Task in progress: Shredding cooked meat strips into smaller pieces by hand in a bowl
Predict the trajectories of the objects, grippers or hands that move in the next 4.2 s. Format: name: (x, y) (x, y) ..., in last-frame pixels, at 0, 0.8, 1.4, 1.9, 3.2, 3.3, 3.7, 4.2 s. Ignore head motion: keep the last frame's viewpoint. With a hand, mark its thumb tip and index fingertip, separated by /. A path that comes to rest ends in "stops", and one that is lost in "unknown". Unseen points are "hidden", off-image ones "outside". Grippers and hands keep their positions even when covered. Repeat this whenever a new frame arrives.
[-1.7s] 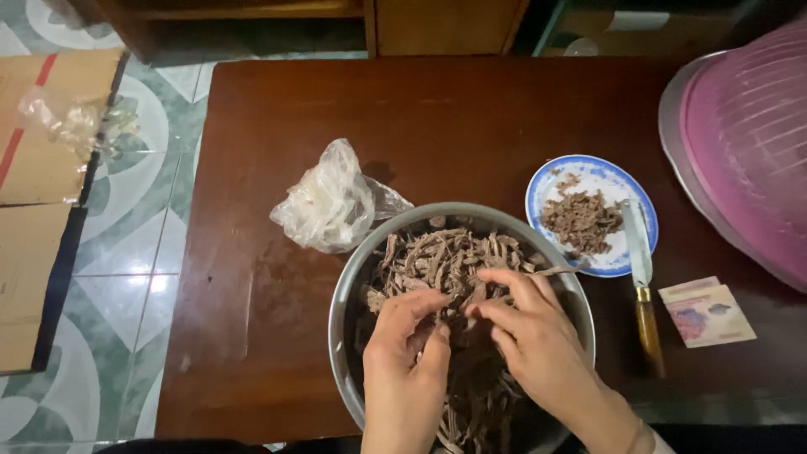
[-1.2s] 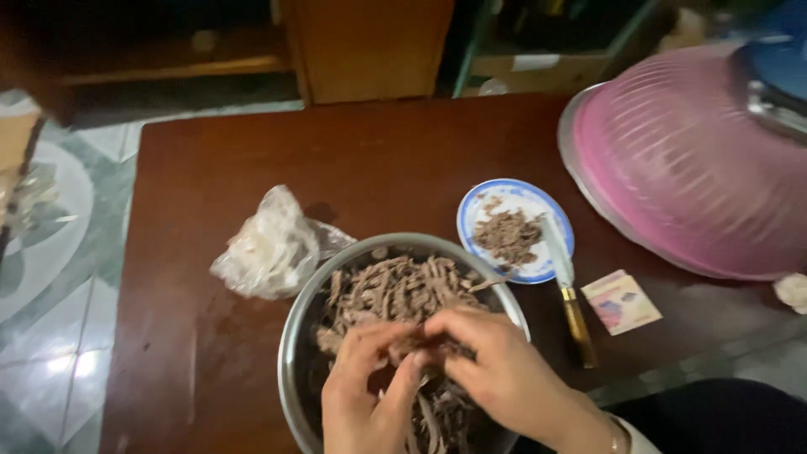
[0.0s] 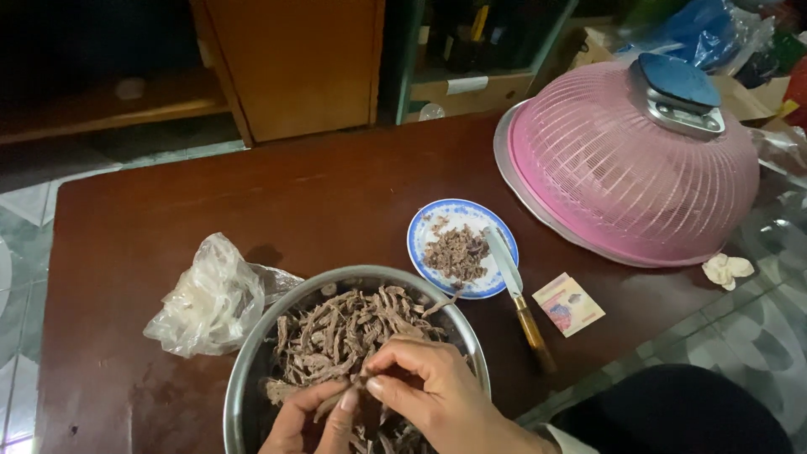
small strip of cooked meat: (353, 385) (424, 321) (374, 373) (361, 377) (372, 402) (376, 405) (386, 395) (379, 390)
left hand: (354, 392)/(346, 385) (270, 388)/(268, 390) (379, 391)/(382, 389) (359, 381)/(351, 373) (343, 407)/(340, 403) (342, 410)/(339, 401) (346, 401)/(365, 391) (376, 394)/(367, 399)
right hand: (368, 379)/(364, 381) (432, 315)/(410, 321) (388, 377)/(377, 370) (377, 407)/(376, 392) (385, 424)/(391, 430) (391, 425)/(385, 440) (399, 410)/(392, 424) (392, 412)/(388, 415)

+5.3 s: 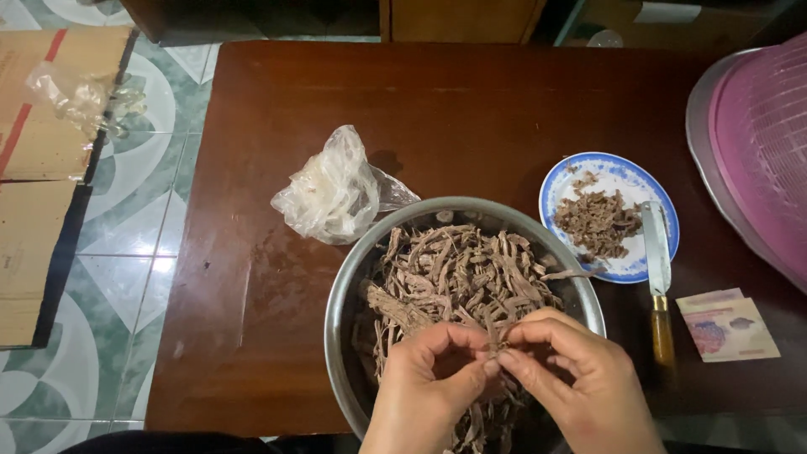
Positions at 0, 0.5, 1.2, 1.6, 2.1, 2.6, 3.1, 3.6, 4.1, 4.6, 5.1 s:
small strip of cooked meat: (493, 343) (503, 356) (482, 350) (492, 352) (501, 361) (508, 374) (491, 346) (485, 333) (481, 335) (477, 342) hidden
large chunk of cooked meat: (396, 309) (396, 309) (396, 309) (396, 309) (396, 309) (396, 309) (396, 309) (396, 309) (396, 309) (396, 309) (423, 306)
left hand: (497, 362)/(490, 356) (501, 368)/(496, 372) (474, 362)/(475, 364) (491, 364)/(482, 371) (500, 376)/(487, 380) (505, 391)/(501, 401) (483, 345)/(487, 344) (494, 356)/(486, 361) (464, 334)/(466, 309) (469, 333)/(469, 340) (426, 326)/(431, 290)
right hand: (503, 359)/(504, 353) (516, 369)/(512, 354) (532, 343)/(517, 349) (498, 364)/(496, 368) (513, 365)/(515, 360) (598, 287)/(597, 279) (645, 243)/(619, 236) (506, 342)/(503, 350) (597, 265)/(585, 278) (498, 345)/(489, 358) (623, 231)/(613, 213)

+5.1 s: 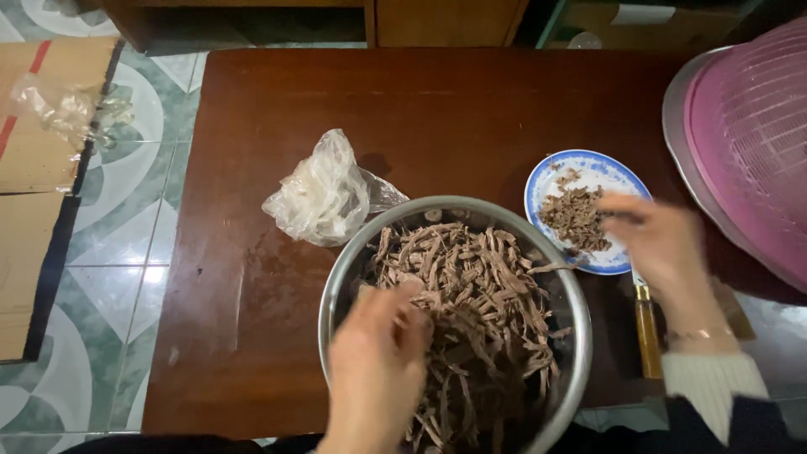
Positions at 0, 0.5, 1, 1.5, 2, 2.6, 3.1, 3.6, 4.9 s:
large chunk of cooked meat: (408, 299) (429, 293) (474, 324) (492, 378) (495, 360) (500, 383) (495, 389) (494, 390) (490, 368)
left hand: (415, 323)/(419, 288) (423, 314)/(408, 307) (478, 334)/(472, 324) (485, 350)/(478, 344) (487, 369)/(484, 346) (493, 401)/(499, 368) (499, 393)/(490, 378) (496, 396)/(476, 393) (475, 373)/(468, 363)
right hand: (603, 225)/(592, 208) (594, 210)/(598, 222) (498, 327)/(478, 294) (514, 332)/(491, 313) (513, 365)/(503, 339) (514, 399)/(520, 378) (517, 396)/(503, 378) (500, 389)/(507, 392) (504, 379)/(485, 345)

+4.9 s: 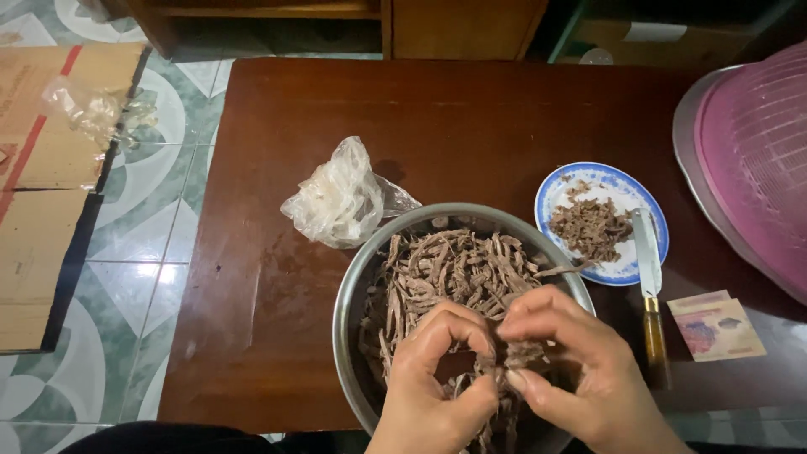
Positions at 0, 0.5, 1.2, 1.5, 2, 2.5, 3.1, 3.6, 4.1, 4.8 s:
large chunk of cooked meat: (507, 361) (495, 335) (494, 343) (495, 318) (479, 316) (482, 318) (489, 343) (488, 332) (504, 352) (492, 347)
left hand: (490, 368)/(484, 358) (494, 360)/(494, 342) (472, 351)/(464, 346) (493, 348)/(479, 351) (482, 333)/(495, 333) (500, 351)/(488, 349) (513, 381)/(507, 353) (483, 331)/(515, 328) (504, 352)/(513, 386) (489, 343)/(519, 395)
right hand: (517, 378)/(499, 345) (517, 358)/(504, 341) (512, 371)/(519, 364) (525, 356)/(541, 353) (486, 379)/(482, 327) (510, 344)/(505, 334) (514, 361)/(500, 305) (493, 390)/(493, 326) (539, 318)/(519, 310) (497, 363)/(496, 341)

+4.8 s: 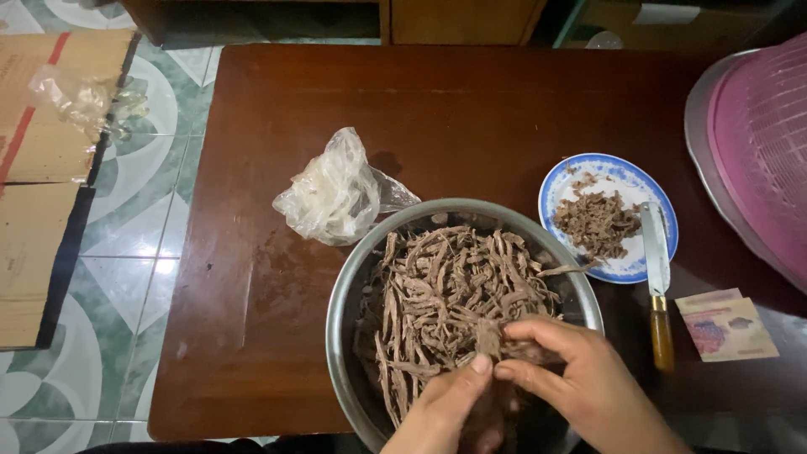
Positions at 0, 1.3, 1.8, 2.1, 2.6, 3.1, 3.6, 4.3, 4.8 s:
large chunk of cooked meat: (492, 353) (475, 333) (493, 341) (487, 329) (429, 311) (476, 330) (479, 326) (459, 324) (478, 333)
left hand: (489, 350)/(520, 404) (502, 354)/(507, 359) (479, 340)/(478, 357) (501, 357)/(489, 368) (424, 312)/(431, 319) (476, 337)/(475, 341) (487, 350)/(480, 329) (488, 356)/(471, 356) (487, 365)/(478, 340)
right hand: (497, 369)/(496, 345) (507, 341)/(482, 296) (509, 339)/(509, 354) (504, 349)/(490, 342) (600, 292)/(571, 293) (491, 354)/(484, 353) (507, 334)/(486, 334) (497, 374)/(488, 351) (489, 371)/(491, 375)

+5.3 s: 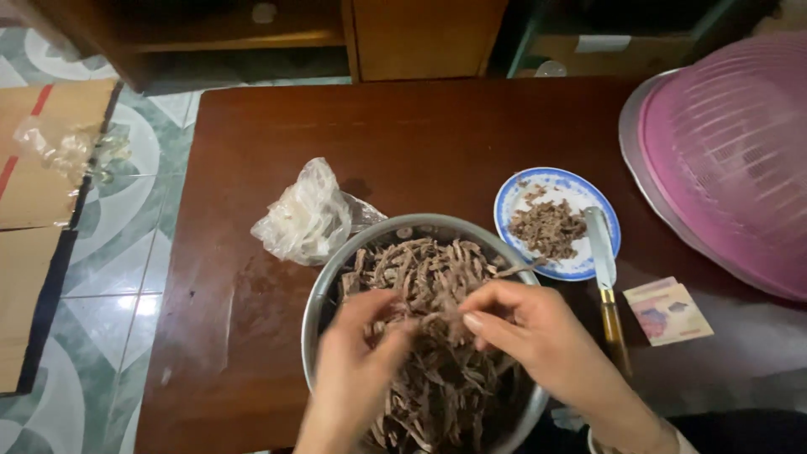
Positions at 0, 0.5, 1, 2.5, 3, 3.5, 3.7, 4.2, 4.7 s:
thick strip of cooked meat: (353, 309) (362, 299) (441, 312) (439, 310) (482, 334) (477, 329) (476, 327) (472, 323) (470, 321)
left hand: (404, 326)/(405, 301) (357, 341)/(349, 319) (429, 345)/(422, 314) (433, 326)/(428, 320) unknown
right hand: (471, 322)/(456, 326) (438, 350)/(419, 299) (444, 308)/(429, 311) (475, 322)/(457, 297) (476, 333)/(460, 319) (460, 319)/(452, 305) (443, 311)/(448, 297) (477, 296)/(469, 295) (477, 323)/(466, 301)

